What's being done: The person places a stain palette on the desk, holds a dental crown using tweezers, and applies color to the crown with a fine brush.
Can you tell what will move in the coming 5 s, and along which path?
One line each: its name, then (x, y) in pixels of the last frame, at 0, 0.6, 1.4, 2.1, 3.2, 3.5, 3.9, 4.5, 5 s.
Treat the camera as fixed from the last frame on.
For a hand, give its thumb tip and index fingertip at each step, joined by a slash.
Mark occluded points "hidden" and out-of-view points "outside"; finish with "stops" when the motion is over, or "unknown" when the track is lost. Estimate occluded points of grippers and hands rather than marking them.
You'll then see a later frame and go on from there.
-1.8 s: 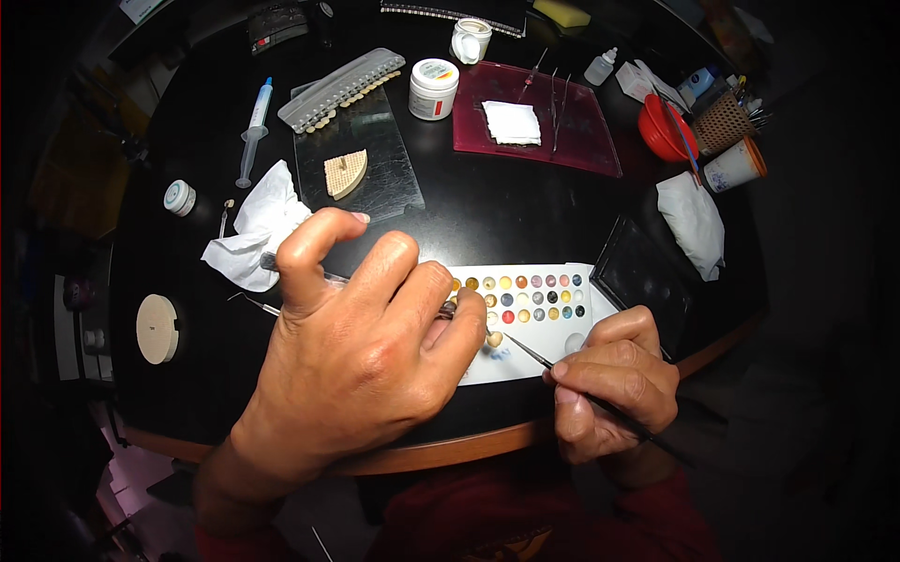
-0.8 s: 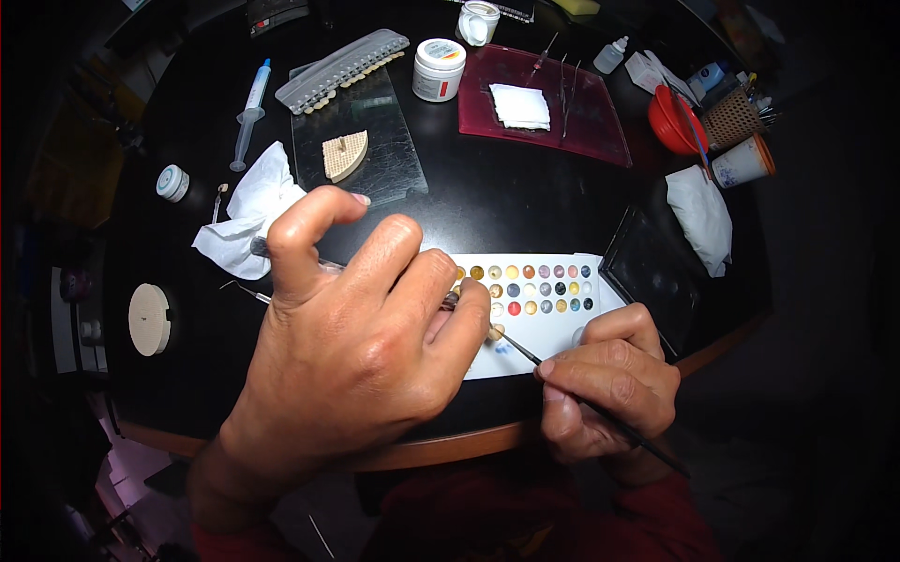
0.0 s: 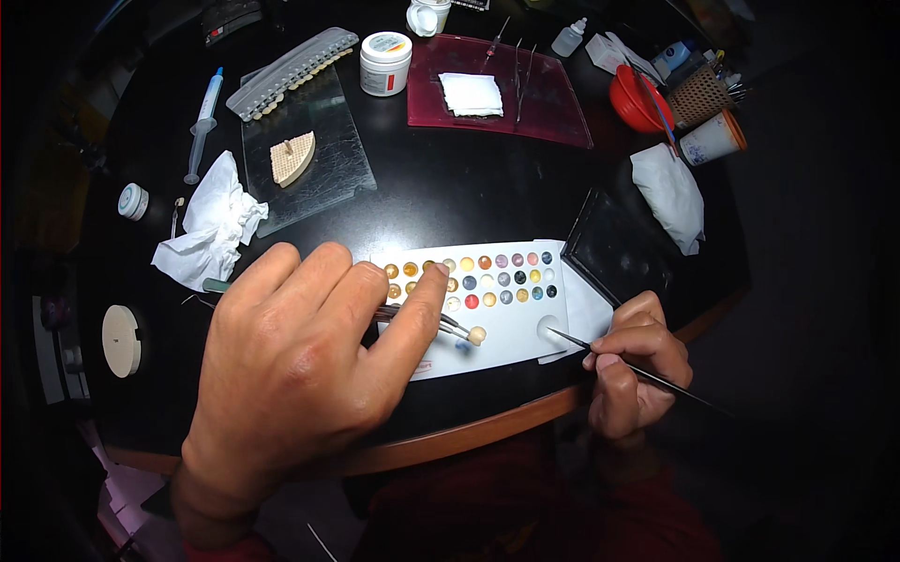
fine black brush: (636, 371) (638, 358) (609, 384) (570, 408) (573, 416) (572, 414) (624, 389) (642, 362) (643, 363)
metal tweezers: (349, 305) (360, 321) (356, 306) (358, 307) (354, 309) (353, 307) (362, 303) (377, 305) (371, 304)
left hand: (389, 313)/(424, 270) (412, 343)/(433, 300) (416, 323)/(448, 304) (428, 334)/(428, 305) (419, 327)/(431, 300) (415, 330)/(429, 302) (415, 325)/(443, 294) (406, 314)/(440, 298) (412, 317)/(445, 300)
right hand: (599, 357)/(596, 342) (599, 346)/(592, 337) (587, 366)/(582, 361) (533, 385)/(517, 377) (533, 393)/(522, 385) (532, 388)/(515, 380) (587, 373)/(587, 363) (599, 346)/(594, 334) (607, 350)/(601, 338)

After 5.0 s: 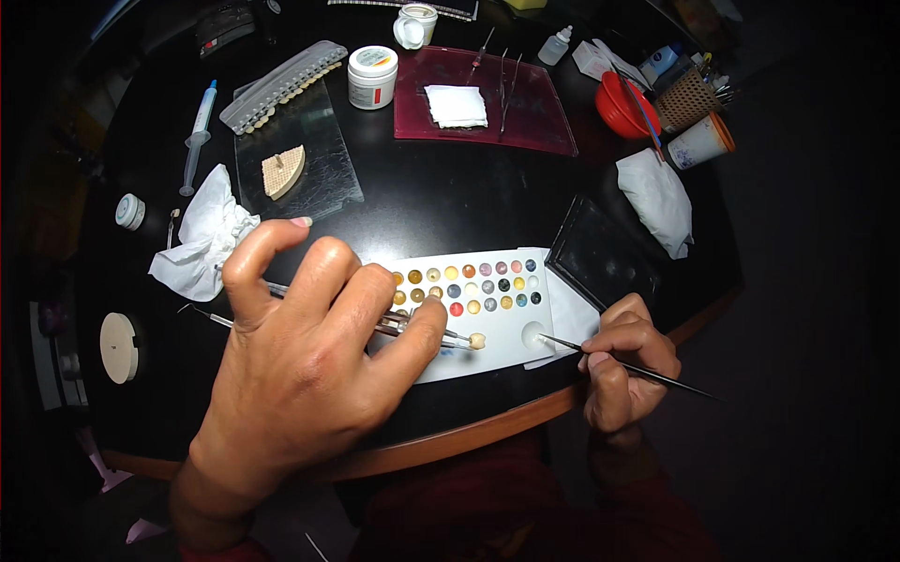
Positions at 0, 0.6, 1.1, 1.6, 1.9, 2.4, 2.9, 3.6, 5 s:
fine black brush: (630, 367) (572, 408) (572, 409) (569, 408) (569, 415) (574, 406) stops
metal tweezers: (359, 312) (350, 303) (350, 303) (349, 304) (347, 306) (349, 304) (347, 305) (344, 307) (347, 296)
ivory dental crown: (477, 340) (471, 340) (471, 340) (472, 341) (469, 342) (470, 342) (468, 343) (458, 350) (466, 349)
right hand: (594, 354)/(588, 342) (531, 383)/(520, 378) (531, 384)/(523, 378) (527, 384)/(519, 378) (522, 390)/(518, 384) (534, 385)/(526, 377) (531, 385)/(528, 375) (528, 382)/(521, 375) (521, 402)/(529, 385)

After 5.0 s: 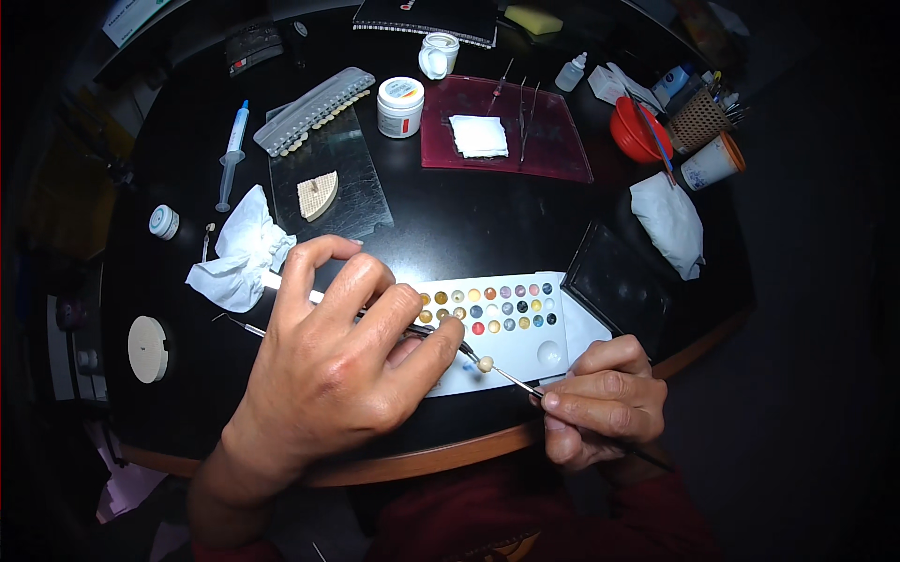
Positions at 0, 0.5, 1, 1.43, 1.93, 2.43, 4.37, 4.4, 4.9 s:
fine black brush: (584, 420) (578, 420) (582, 423) (646, 375) (645, 368) (595, 411) (588, 423) (593, 424) (607, 405)
right hand: (534, 414)/(542, 398) (524, 420)/(535, 394) (540, 410)/(542, 404) (606, 364)/(601, 357) (599, 359)/(591, 354) (559, 398)/(561, 389) (545, 407)/(547, 398) (549, 409)/(552, 400) (575, 388)/(575, 377)

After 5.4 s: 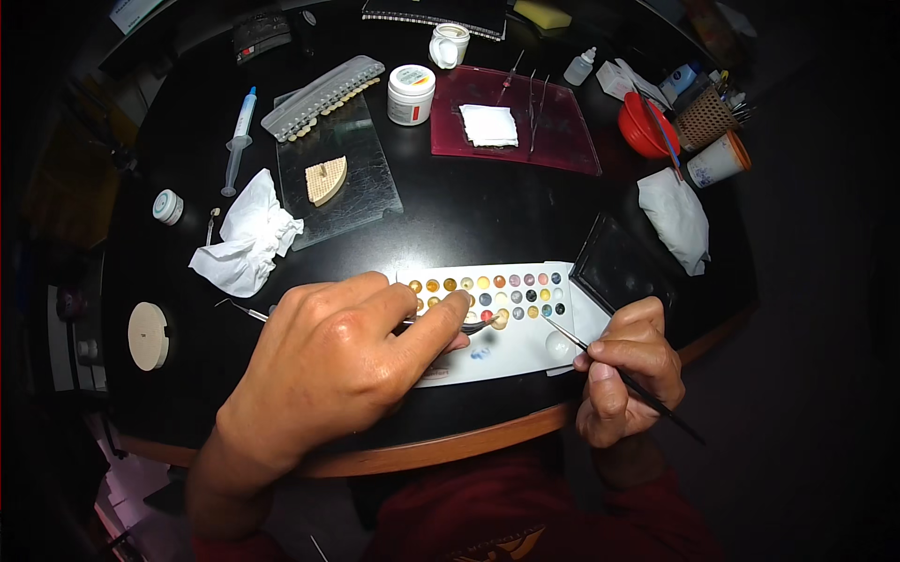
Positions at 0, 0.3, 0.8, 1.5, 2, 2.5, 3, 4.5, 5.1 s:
fine black brush: (626, 379) (630, 376) (642, 378) (641, 371) (646, 370) (642, 373) (606, 393) (604, 384) (592, 411)
ivory dental crown: (499, 320) (500, 330) (510, 325) (481, 331) (486, 337) (485, 340) (483, 355) (479, 356) (487, 345)
left hand: (438, 333)/(458, 297) (441, 338)/(461, 310) (407, 343)/(454, 305) (405, 327)/(427, 311) (409, 330)/(433, 312) (415, 333)/(440, 310) (417, 341)/(421, 320) (414, 347)/(421, 325) (413, 328)/(406, 323)
right hand: (592, 358)/(591, 347) (597, 355)/(595, 342) (607, 363)/(601, 351) (610, 355)/(597, 352) (609, 357)/(602, 354) (613, 357)/(604, 352) (566, 381)/(552, 373) (562, 374)/(551, 367) (545, 384)/(543, 377)

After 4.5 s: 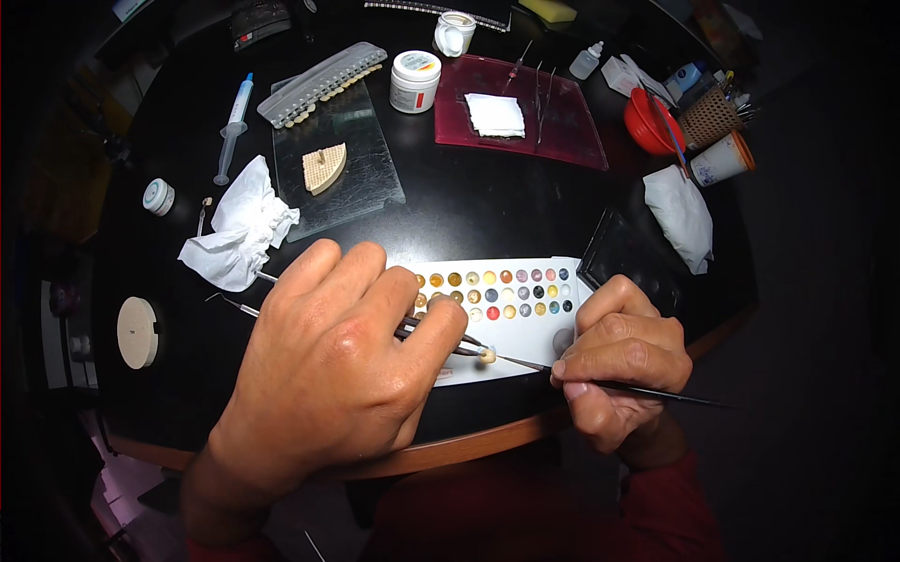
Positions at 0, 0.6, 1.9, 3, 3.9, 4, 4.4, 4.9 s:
fine black brush: (616, 385) (604, 412) (600, 413) (590, 407) stops
ivory dental crown: (487, 354) (496, 343) (496, 347) (492, 332) stops
left hand: (418, 344)/(426, 321) (418, 324)/(411, 319) (417, 327)/(410, 322) (429, 335)/(419, 321) (429, 337)/(421, 316) unknown
right hand: (573, 373)/(562, 366) (555, 384)/(555, 377) (548, 390)/(552, 384) (548, 374)/(540, 365) stops

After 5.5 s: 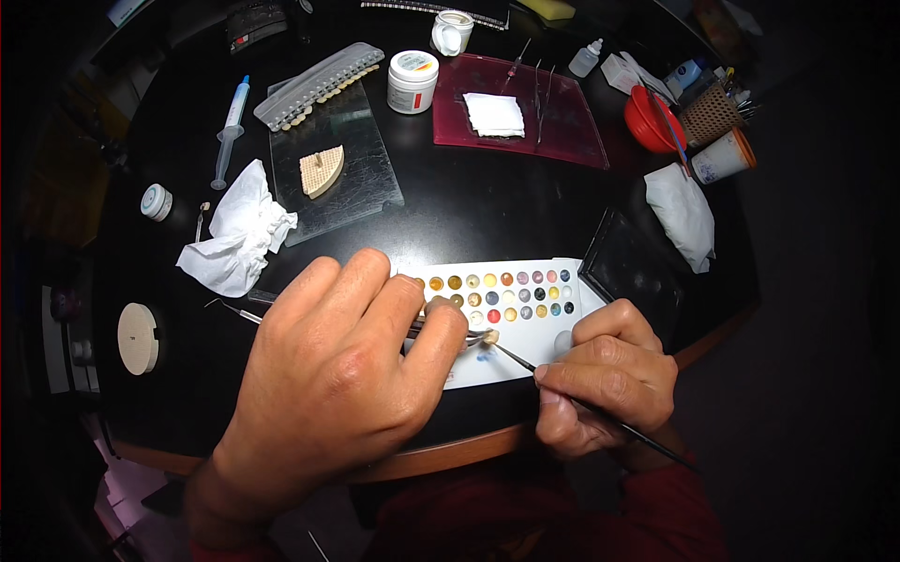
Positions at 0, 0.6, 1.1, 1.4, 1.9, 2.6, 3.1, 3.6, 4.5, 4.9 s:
fine black brush: (591, 407) (595, 409) (592, 409) (598, 409) (643, 375) (627, 363) (650, 362) (667, 363) (646, 380) (640, 376)
metal tweezers: (371, 322) (372, 322) (371, 322) (370, 322) (393, 318) (382, 319) (419, 317) (437, 356) (382, 320) (388, 355)
ivory dental crown: (491, 336) (492, 337) (491, 338) (491, 338) (510, 323) (495, 314) (511, 260) (507, 251) (501, 285) (505, 309)
right hand: (549, 378)/(540, 367) (552, 379)/(540, 369) (549, 379)/(536, 368) (555, 380)/(549, 371) (606, 356)/(608, 342) (595, 344)/(590, 329) (615, 340)/(615, 323) (635, 342)/(637, 323) (608, 363)/(604, 353) (598, 361)/(596, 350)

